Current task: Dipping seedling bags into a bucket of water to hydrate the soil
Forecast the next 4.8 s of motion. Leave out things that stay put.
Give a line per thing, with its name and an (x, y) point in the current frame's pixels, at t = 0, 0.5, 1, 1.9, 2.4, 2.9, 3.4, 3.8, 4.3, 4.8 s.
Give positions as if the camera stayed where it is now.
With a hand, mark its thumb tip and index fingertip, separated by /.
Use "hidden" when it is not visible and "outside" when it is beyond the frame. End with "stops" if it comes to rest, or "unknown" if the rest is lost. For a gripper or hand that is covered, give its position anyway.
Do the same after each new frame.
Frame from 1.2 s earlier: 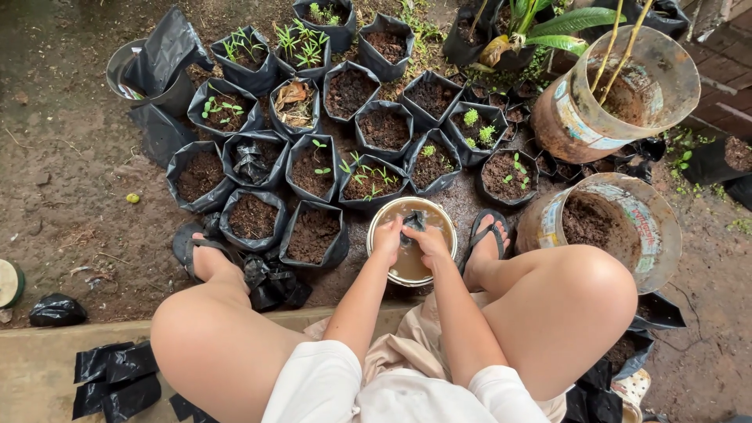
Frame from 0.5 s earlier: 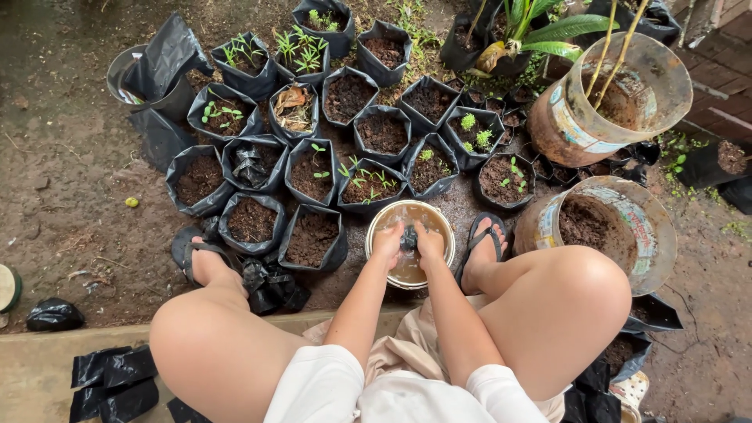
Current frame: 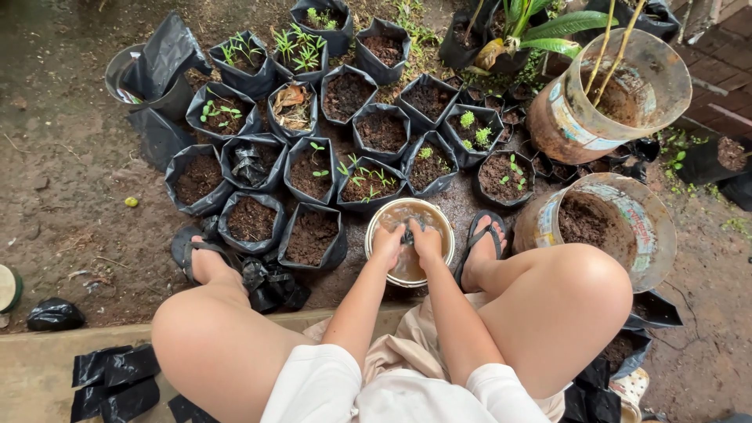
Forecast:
left hand: (408, 222)/(390, 225) (389, 226)/(389, 226) (390, 229)/(390, 229) (411, 235)/(412, 220) (409, 238)/(404, 231) (402, 246)/(398, 247) (405, 239)/(405, 243) (400, 235)/(401, 235) stops
right hand: (407, 221)/(412, 231) (406, 232)/(408, 221) (413, 217)/(414, 218) (416, 215)/(418, 218) (409, 221)/(410, 232) (400, 237)/(407, 231) (393, 228)/(406, 230) (407, 231)/(413, 240) (405, 230)/(414, 238) (418, 222)/(423, 235)

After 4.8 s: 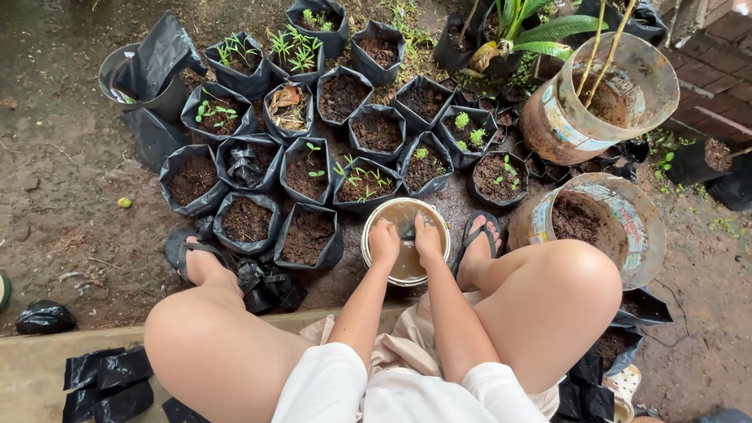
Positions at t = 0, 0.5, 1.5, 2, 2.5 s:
left hand: (392, 226)/(391, 228) (392, 229)/(388, 226) (409, 237)/(391, 209) (382, 217)/(389, 218) (387, 217)/(397, 219)
right hand: (411, 215)/(416, 228) (411, 219)/(415, 222) (413, 216)/(416, 213) (398, 215)/(401, 218) (400, 217)/(414, 212)

